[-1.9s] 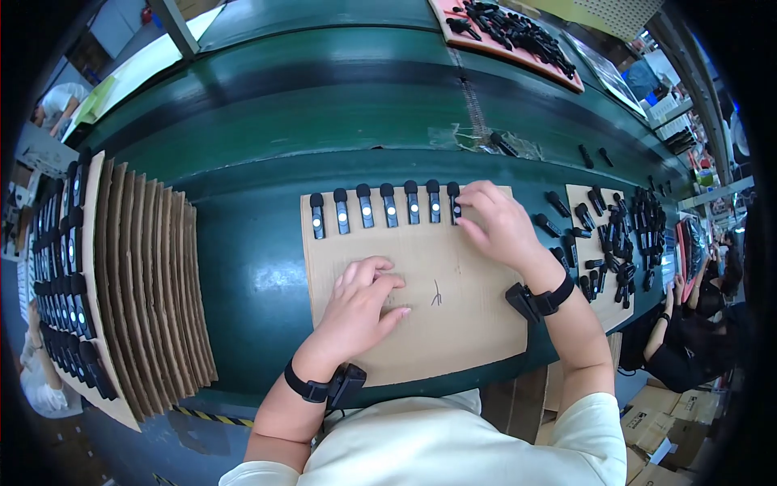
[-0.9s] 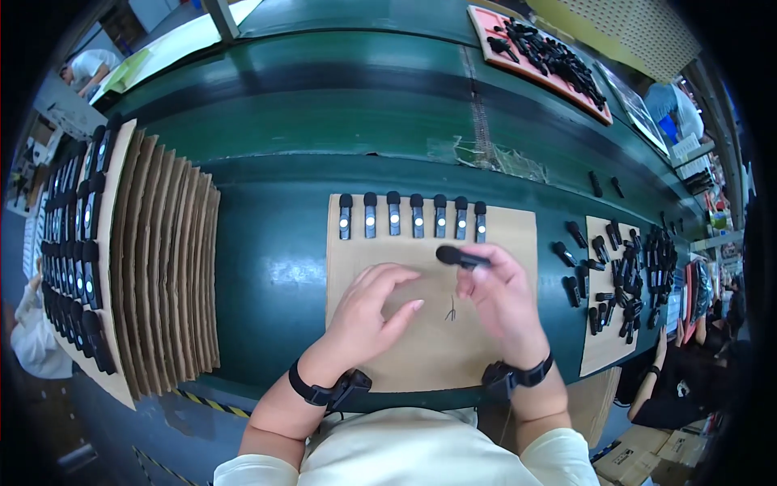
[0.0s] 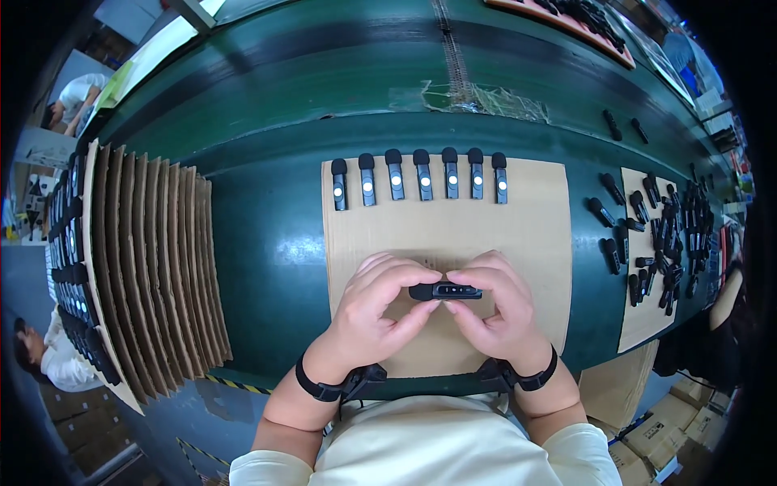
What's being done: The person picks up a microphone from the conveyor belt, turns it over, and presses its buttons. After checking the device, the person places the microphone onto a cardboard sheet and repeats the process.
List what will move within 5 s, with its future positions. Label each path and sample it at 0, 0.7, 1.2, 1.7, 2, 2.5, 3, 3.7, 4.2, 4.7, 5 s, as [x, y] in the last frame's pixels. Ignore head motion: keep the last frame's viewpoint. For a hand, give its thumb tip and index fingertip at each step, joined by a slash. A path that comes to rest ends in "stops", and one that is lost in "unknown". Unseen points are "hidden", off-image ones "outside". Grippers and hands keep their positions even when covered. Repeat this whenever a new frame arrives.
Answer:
black clip-on microphone: [446, 292] [442, 293] [446, 302] [503, 242] [530, 202] [524, 177] stops
black clip-on microphone: [612, 124] [612, 124] [612, 124] [612, 124] [612, 124] [612, 124] [543, 101] [443, 275] [436, 297] [448, 299] [457, 302]
right hand: [448, 300]/[452, 276] [450, 301]/[453, 280] [444, 310]/[448, 292] [503, 256]/[510, 234] [538, 227]/[541, 214] [533, 209]/[531, 193] [549, 124]/[556, 114] [495, 261]/[487, 233] [460, 302]/[465, 272] stops

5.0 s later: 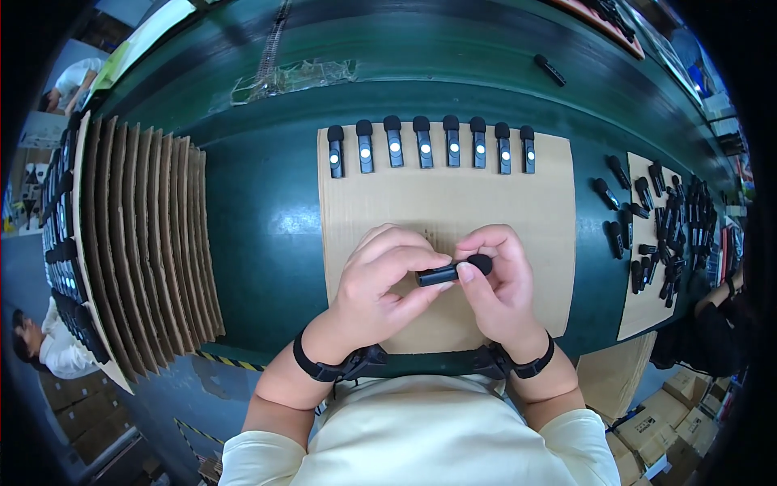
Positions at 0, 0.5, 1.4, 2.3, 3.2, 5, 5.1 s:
black clip-on microphone: [454, 271] [439, 275] [563, 183] [551, 151] stops
black clip-on microphone: [550, 69] [550, 69] [550, 69] [550, 69] [403, 115] [444, 266] [447, 266]
left hand: [440, 283]/[441, 261] [442, 282]/[441, 260] [425, 281]/[431, 244] [425, 289]/[432, 247] [430, 257]/[419, 214] [428, 283]/[432, 254] [429, 284]/[433, 256]
right hand: [456, 269]/[460, 243] [452, 266]/[451, 237] [561, 202]/[563, 185] [562, 161]/[564, 145] [438, 133]/[433, 111] [448, 283]/[454, 262] [447, 285]/[454, 264]

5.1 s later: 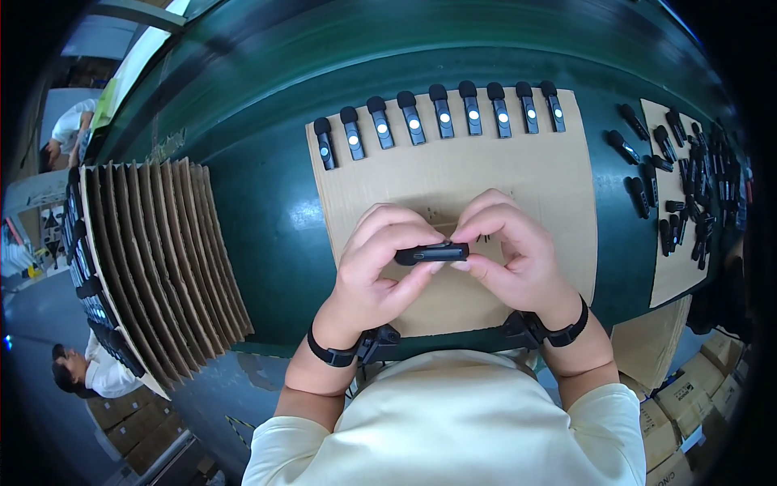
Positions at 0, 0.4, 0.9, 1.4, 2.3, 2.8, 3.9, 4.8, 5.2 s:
black clip-on microphone: [432, 254] [443, 263] [443, 264] [458, 268] [457, 269] [457, 258] [443, 308] [336, 201] [338, 199]
left hand: [437, 265]/[435, 237] [441, 269]/[442, 243] [435, 283]/[425, 252] [439, 279]/[428, 255] [436, 277]/[423, 260] [436, 272]/[420, 258] [428, 290]/[433, 267] [338, 224]/[335, 206] [341, 232]/[339, 206]
right hand: [454, 265]/[457, 243] [452, 279]/[456, 257] [449, 288]/[454, 246] [436, 290]/[454, 255] [430, 296]/[448, 255] [448, 285]/[452, 241] [444, 316]/[451, 300] [442, 263]/[437, 240] [441, 265]/[435, 244]

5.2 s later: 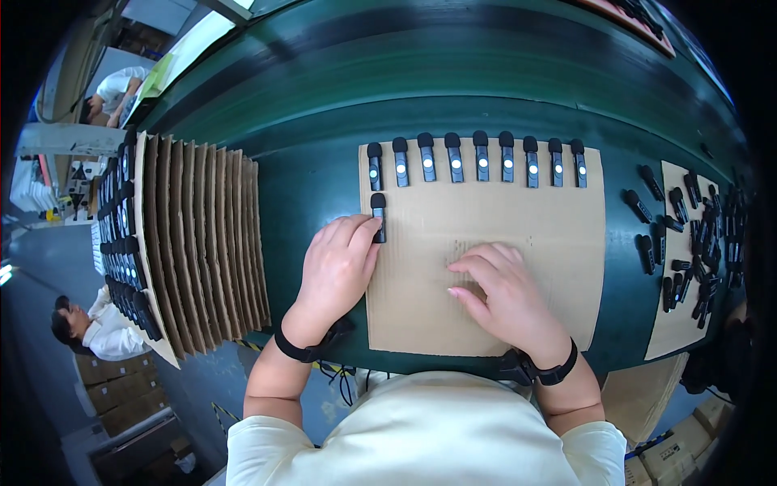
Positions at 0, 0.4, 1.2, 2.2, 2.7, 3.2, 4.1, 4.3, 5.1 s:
black clip-on microphone: [637, 205] [637, 205] [637, 205] [468, 283] [466, 285] [465, 290] [466, 298] [467, 298] [458, 297]
left hand: [374, 247]/[377, 224] [369, 249]/[371, 220] [448, 304]/[456, 272] [448, 294]/[447, 263] [450, 294]/[449, 267] [451, 297]/[452, 272] [465, 304]/[469, 278] stops
right hand: [459, 292]/[458, 272] [451, 292]/[452, 271] [591, 232]/[600, 218] [469, 302]/[473, 273] [469, 297]/[477, 267] [472, 299]/[475, 273] [464, 313]/[473, 289] [463, 311]/[469, 288] [457, 316]/[474, 287]

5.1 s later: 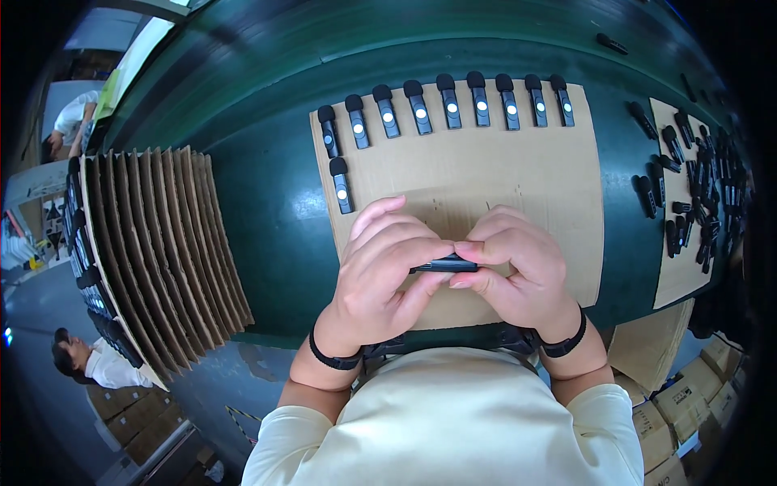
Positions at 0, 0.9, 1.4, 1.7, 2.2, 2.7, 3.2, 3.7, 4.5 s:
black clip-on microphone: [444, 265] [440, 262] [427, 255] [455, 258] [440, 239] [375, 183] [379, 172] [370, 174] [369, 178]
left hand: [447, 271]/[448, 247] [447, 260]/[447, 239] [445, 263]/[439, 238] [445, 264]/[454, 237] [397, 250]/[389, 223] [359, 251]/[347, 234] [362, 254]/[348, 235] [361, 250]/[346, 214] [360, 245]/[343, 215]
right hand: [446, 289]/[461, 253] [466, 258]/[458, 238] [470, 264]/[461, 236] [460, 281]/[462, 253] [450, 250]/[448, 231] [409, 211]/[391, 202] [409, 204]/[391, 194] [401, 220]/[369, 197] [426, 210]/[420, 201]

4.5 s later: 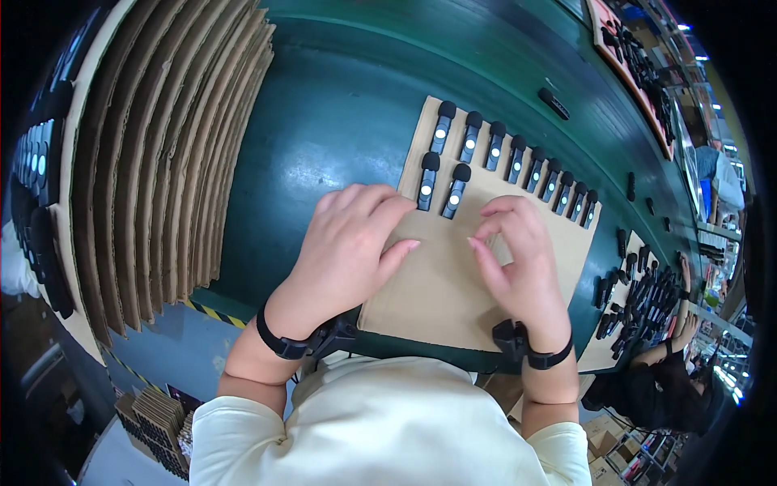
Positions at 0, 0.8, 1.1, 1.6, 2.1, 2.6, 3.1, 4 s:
black clip-on microphone: [554, 103] [525, 88] [518, 269] [511, 306] [507, 280] [477, 212] [476, 196] [476, 196]
black clip-on microphone: [631, 186] [631, 186] [631, 186] [631, 186] [631, 186] [631, 186] [631, 186] [605, 154]
left hand: [406, 243]/[410, 208] [419, 227]/[423, 201] [469, 272]/[493, 231] [474, 307]/[497, 291] [453, 289]/[465, 273] [424, 290]/[431, 270] [420, 293]/[429, 271] [416, 286]/[417, 266]
right hand: [481, 241]/[489, 233] [539, 109]/[542, 99] [517, 270]/[526, 248] [501, 312]/[521, 288] [497, 285]/[512, 272] [475, 242]/[480, 234] [490, 226]/[496, 213] [599, 163]/[603, 156]

